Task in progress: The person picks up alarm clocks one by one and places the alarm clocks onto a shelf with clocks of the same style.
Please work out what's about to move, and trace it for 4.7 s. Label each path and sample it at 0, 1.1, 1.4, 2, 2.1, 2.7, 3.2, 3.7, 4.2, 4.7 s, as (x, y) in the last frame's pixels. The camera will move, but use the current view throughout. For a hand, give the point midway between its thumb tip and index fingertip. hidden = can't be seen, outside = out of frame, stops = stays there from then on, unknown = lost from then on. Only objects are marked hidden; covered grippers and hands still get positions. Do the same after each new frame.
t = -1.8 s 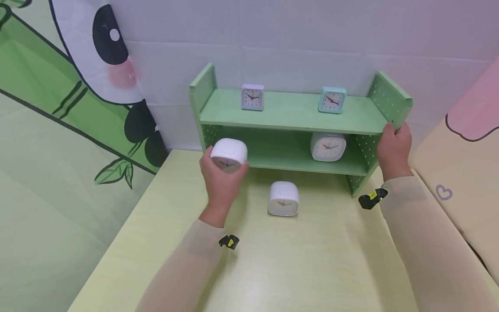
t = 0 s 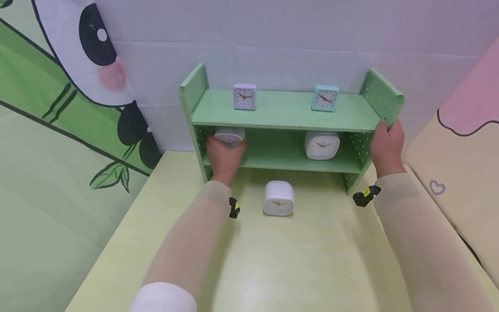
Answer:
left hand: (225, 137) (226, 135) (221, 137) (235, 164) (238, 167) (260, 191) (271, 193) (274, 189) stops

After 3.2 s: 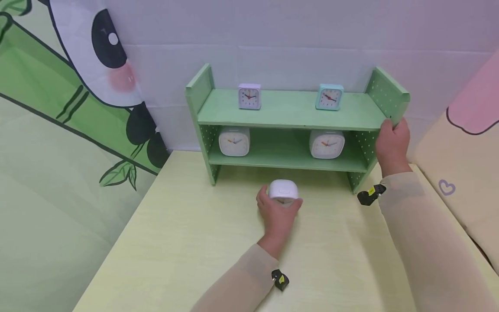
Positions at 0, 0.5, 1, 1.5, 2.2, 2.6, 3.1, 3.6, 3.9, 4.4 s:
white rounded alarm clock: (283, 196) (284, 195) (284, 195) (285, 194) (277, 178) (278, 162) (278, 147) (280, 145) (280, 143) (281, 141)
left hand: (276, 191) (278, 187) (279, 190) (280, 189) (272, 174) (273, 159) (273, 144) (274, 140) (275, 137) (274, 133)

